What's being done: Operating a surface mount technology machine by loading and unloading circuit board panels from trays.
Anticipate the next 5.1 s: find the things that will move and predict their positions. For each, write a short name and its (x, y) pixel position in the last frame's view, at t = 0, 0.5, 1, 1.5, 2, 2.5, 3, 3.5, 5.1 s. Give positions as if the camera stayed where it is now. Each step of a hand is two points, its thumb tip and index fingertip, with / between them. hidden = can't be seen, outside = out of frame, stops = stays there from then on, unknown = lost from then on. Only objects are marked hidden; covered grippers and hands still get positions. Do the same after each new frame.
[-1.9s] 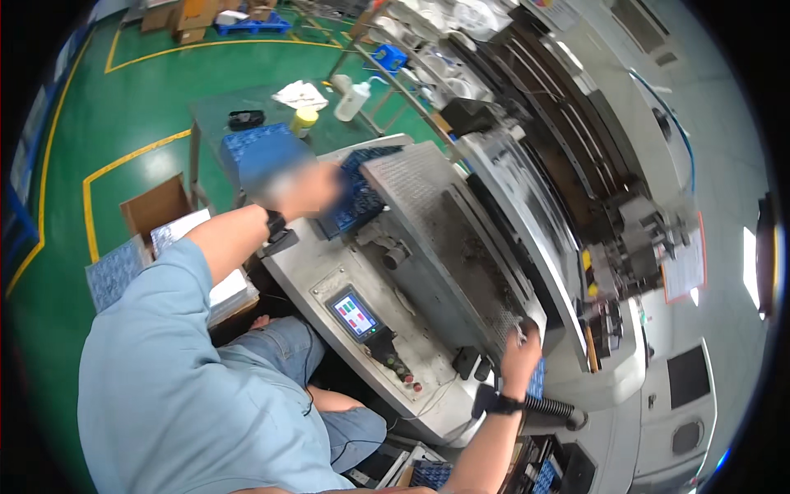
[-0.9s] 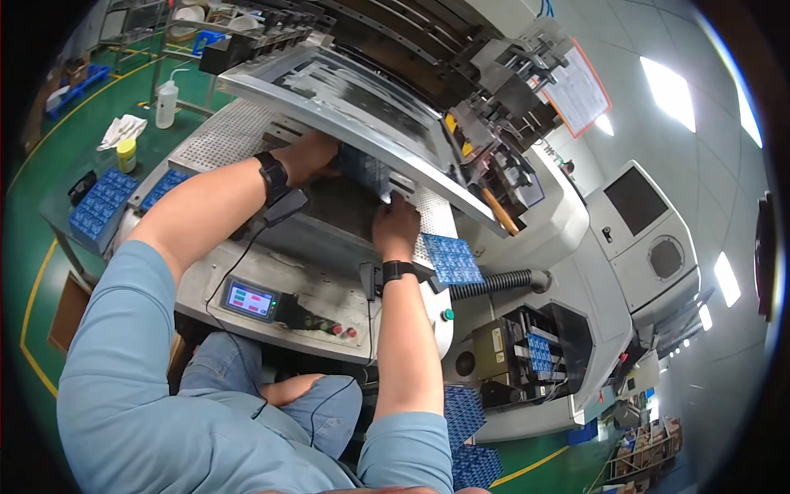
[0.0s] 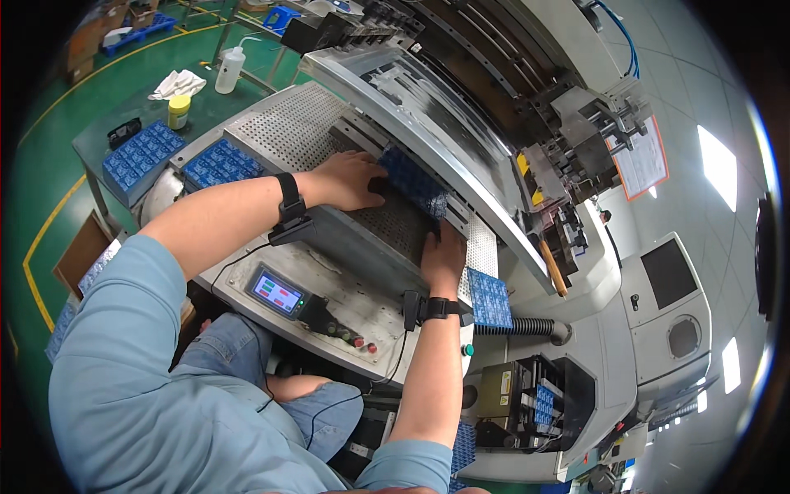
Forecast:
blue circuit board panel: (490, 300) (490, 300) (490, 300) (490, 300) (490, 300) (490, 300) (490, 300) (490, 300) (488, 489)
left hand: (379, 201)/(384, 173) (377, 201)/(380, 171) (378, 204)/(389, 166) (389, 223)/(404, 170) (393, 227)/(408, 178) (211, 132)/(211, 102) (240, 180)/(242, 143) (243, 181)/(243, 143) (208, 143)/(222, 134)
right hand: (432, 235)/(443, 221) (429, 233)/(440, 218) (429, 232)/(438, 219) (430, 232)/(440, 219) (426, 230)/(440, 216) (419, 356)/(427, 348) (457, 346)/(465, 349) (456, 352)/(466, 350) outside

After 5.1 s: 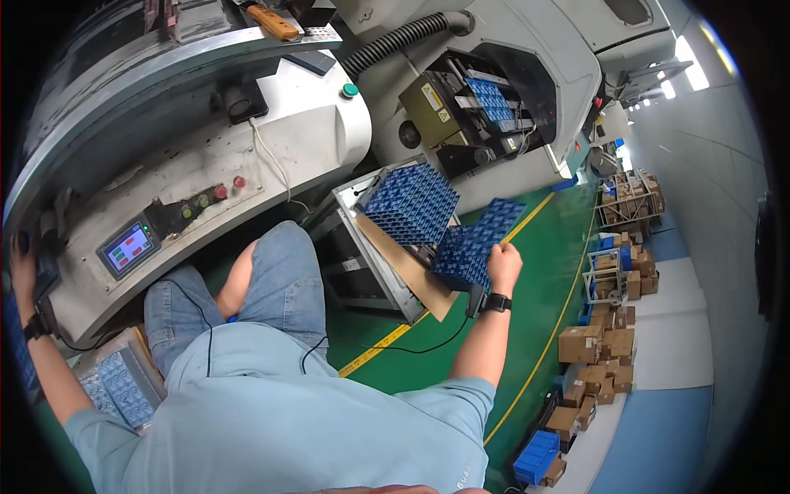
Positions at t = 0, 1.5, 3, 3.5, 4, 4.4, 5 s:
blue circuit board panel: (491, 228) (465, 243) hidden hidden hidden hidden hidden
left hand: (28, 247)/(25, 228) (26, 248)/(24, 228) (40, 229)/(22, 221) (42, 228)/(22, 221) unknown
right hand: (499, 243)/(497, 247) (463, 254)/(465, 261) outside/(101, 477) (237, 267)/(249, 262) (274, 235)/(275, 241) (279, 230)/(278, 236) (271, 233)/(272, 238)

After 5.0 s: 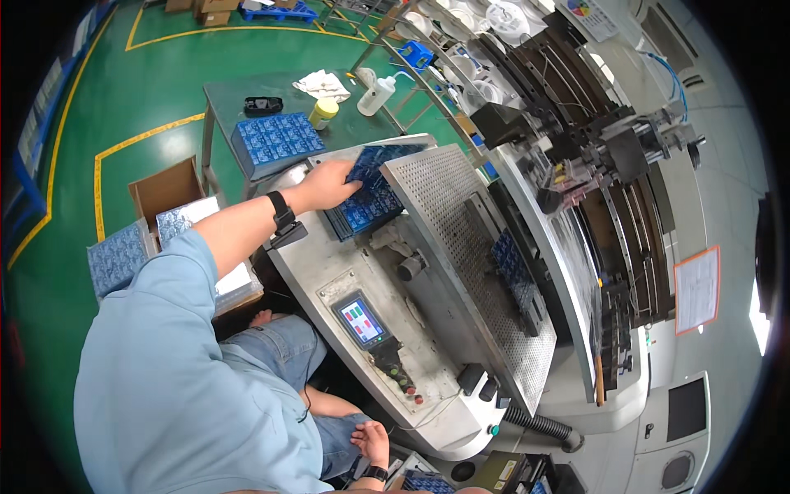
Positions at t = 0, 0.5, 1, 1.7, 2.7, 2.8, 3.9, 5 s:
blue circuit board panel: (512, 268) (512, 268) (512, 268) (521, 275) (530, 389) (532, 389) stops
blue circuit board panel: (380, 169) (369, 174) (369, 170) (367, 171) (369, 94) (374, 94) (512, 271) (510, 266)
left hand: (359, 184)/(369, 167) (360, 195)/(371, 172) (358, 195)/(365, 174) (358, 197)/(370, 175) (344, 94)/(348, 78) (346, 92)/(351, 75) (487, 273)/(489, 249) unknown
right hand: (373, 422)/(368, 423) (445, 395)/(449, 390) (530, 336)/(531, 337) (532, 330)/(530, 336) (539, 423)/(533, 419) (539, 423)/(534, 420) (509, 320)/(524, 310) (508, 319)/(522, 310)

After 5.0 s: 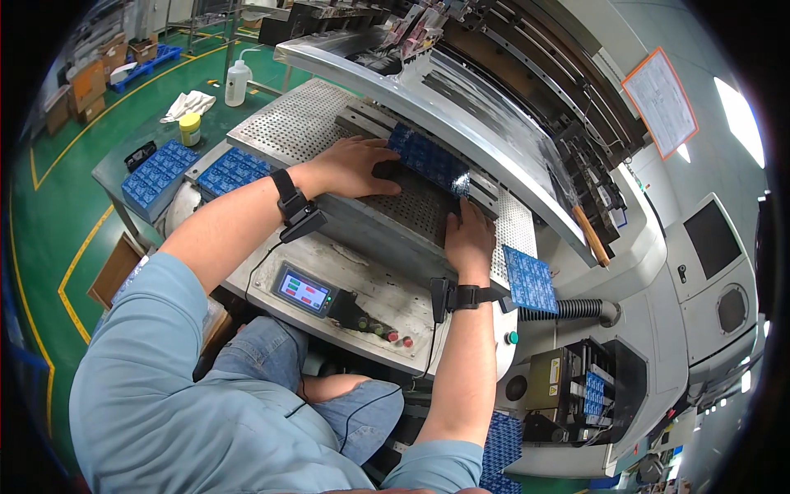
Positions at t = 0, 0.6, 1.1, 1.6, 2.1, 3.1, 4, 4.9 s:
blue circuit board panel: (530, 280) (530, 280) (530, 280) (530, 280) (530, 280) (530, 280) (530, 280) (556, 394)
right hand: (454, 215)/(466, 198) (452, 214)/(465, 198) (454, 214)/(466, 198) (453, 215)/(465, 197) (451, 210)/(465, 194) (500, 338)/(511, 335) (524, 318)/(517, 312) (550, 420)/(545, 422)

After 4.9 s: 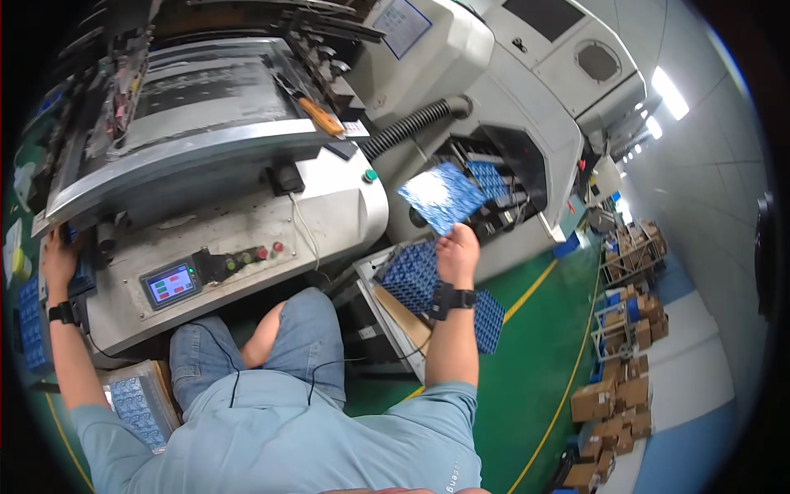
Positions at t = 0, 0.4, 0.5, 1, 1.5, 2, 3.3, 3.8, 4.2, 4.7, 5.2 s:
blue circuit board panel: (442, 198) (505, 274) (492, 280) (470, 294) (467, 295) (466, 295) (454, 293) (464, 289) (456, 292) (456, 291) (483, 271)
left hand: (74, 237)/(57, 219) (57, 245)/(63, 228) (54, 245)/(64, 227) (51, 244)/(62, 226) (49, 242)/(62, 224) (51, 245)/(61, 227) (58, 245)/(65, 229) (60, 243)/(65, 226) (57, 246)/(64, 230) (59, 247)/(62, 231) (64, 246)/(59, 227)
right hand: (458, 224)/(454, 228) (509, 289)/(510, 292) (496, 295)/(499, 298) (469, 309)/(472, 311) (467, 310)/(469, 314) (470, 310)/(469, 316) (451, 299)/(449, 304) (465, 297)/(461, 301) (452, 298)/(451, 303) (451, 299)/(450, 303) (493, 288)/(495, 289)

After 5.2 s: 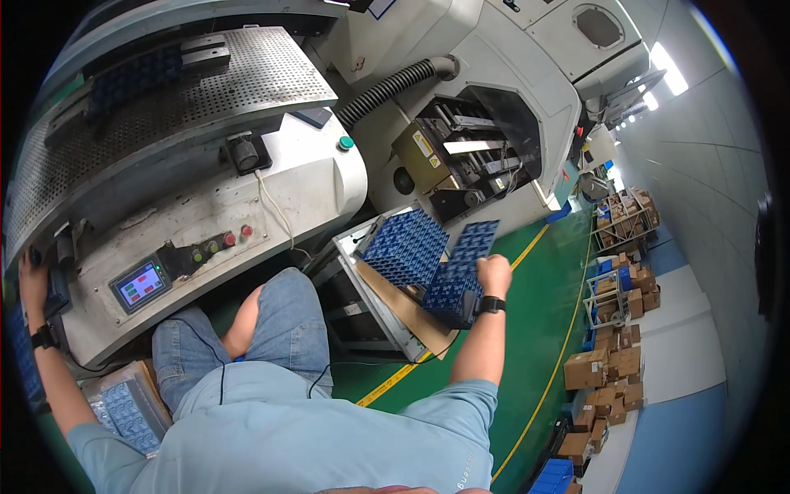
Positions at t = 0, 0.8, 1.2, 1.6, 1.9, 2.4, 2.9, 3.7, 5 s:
blue circuit board panel: (473, 246) (464, 145) (473, 142) stops
blue circuit board panel: (133, 80) (133, 80) (133, 80) (133, 80) (133, 80) (133, 80) (143, 74) (318, 82) (285, 87)
blue circuit board panel: hidden (50, 282) (50, 282) (50, 282) (50, 282) (50, 282) (50, 282) (50, 282) (25, 259)
left hand: (42, 260)/(34, 243) (44, 261)/(30, 248) (44, 263)/(29, 249) (45, 263)/(31, 252) (54, 262)/(37, 250) (54, 252)/(32, 242) (56, 252)/(32, 245) (53, 252)/(34, 245) (40, 277)/(31, 268)
right hand: (484, 262)/(486, 262) (470, 165)/(465, 168) (482, 167)/(476, 166) (482, 170)/(477, 168) (439, 119)/(432, 116) (210, 66)/(221, 69) (216, 66)/(228, 71) (392, 81)/(385, 85) (220, 109)/(218, 89)

